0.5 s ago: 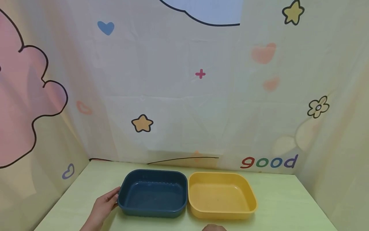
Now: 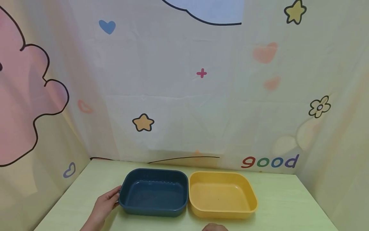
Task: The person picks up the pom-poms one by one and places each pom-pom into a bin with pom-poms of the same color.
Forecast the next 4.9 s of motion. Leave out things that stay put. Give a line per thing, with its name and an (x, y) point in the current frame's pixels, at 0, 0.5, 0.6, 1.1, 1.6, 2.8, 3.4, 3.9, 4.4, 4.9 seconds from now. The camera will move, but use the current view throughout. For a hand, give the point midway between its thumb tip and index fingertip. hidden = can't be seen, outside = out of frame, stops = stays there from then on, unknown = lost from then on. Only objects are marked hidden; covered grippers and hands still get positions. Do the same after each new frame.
small yellow pom-pom: hidden hidden hidden (209, 219) (212, 199) (218, 165) (217, 171) (217, 177) (215, 183) (215, 186)

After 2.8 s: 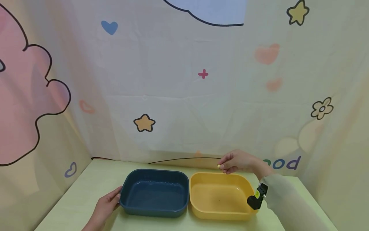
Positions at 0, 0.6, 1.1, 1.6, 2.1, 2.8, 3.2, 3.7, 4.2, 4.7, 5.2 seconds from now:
small yellow pom-pom: (219, 166) (218, 173) (218, 178) (216, 184) (216, 188) (214, 193) stops
right hand: (218, 164) (217, 170) (218, 175) (216, 180) (215, 183) (216, 187) (216, 187) (216, 184) (215, 179) (215, 178) (213, 196)

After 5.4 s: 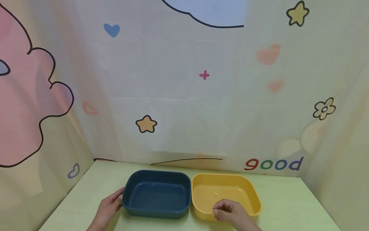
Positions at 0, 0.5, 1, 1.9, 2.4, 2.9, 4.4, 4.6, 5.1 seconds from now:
small yellow pom-pom: hidden hidden hidden hidden hidden hidden (219, 209) (222, 205) (228, 191)
right hand: (212, 205) (204, 224) (201, 230) outside outside (202, 227) (217, 204) (220, 199) (226, 187)

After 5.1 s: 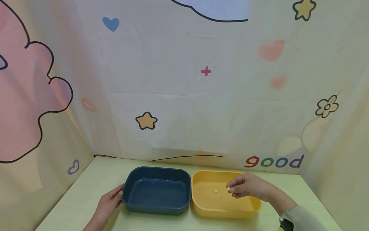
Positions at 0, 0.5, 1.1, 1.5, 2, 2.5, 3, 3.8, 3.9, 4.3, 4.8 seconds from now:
small yellow pom-pom: (229, 189) (231, 184) (231, 180) (229, 180) (227, 184) (226, 188) (216, 186) stops
right hand: (226, 185) (228, 180) (229, 176) (227, 176) (225, 180) (225, 183) (224, 184) (226, 179) (226, 177) (226, 176) (223, 184)

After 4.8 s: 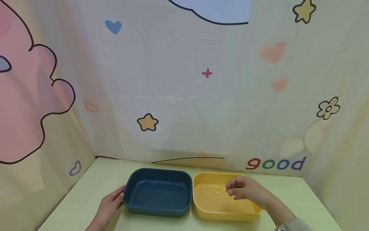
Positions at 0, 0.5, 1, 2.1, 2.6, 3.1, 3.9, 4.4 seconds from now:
small white pom-pom: hidden hidden hidden hidden hidden hidden (194, 216) (186, 192)
right hand: (225, 186) (214, 206) (203, 224) unknown

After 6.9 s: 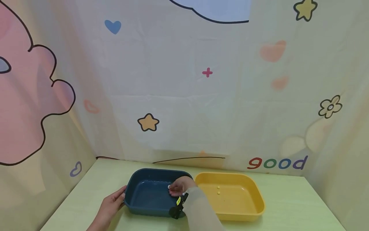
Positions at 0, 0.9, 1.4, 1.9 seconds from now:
small white pom-pom: (169, 187) (158, 187) stops
right hand: (171, 183) (172, 176) (173, 172) (176, 177)

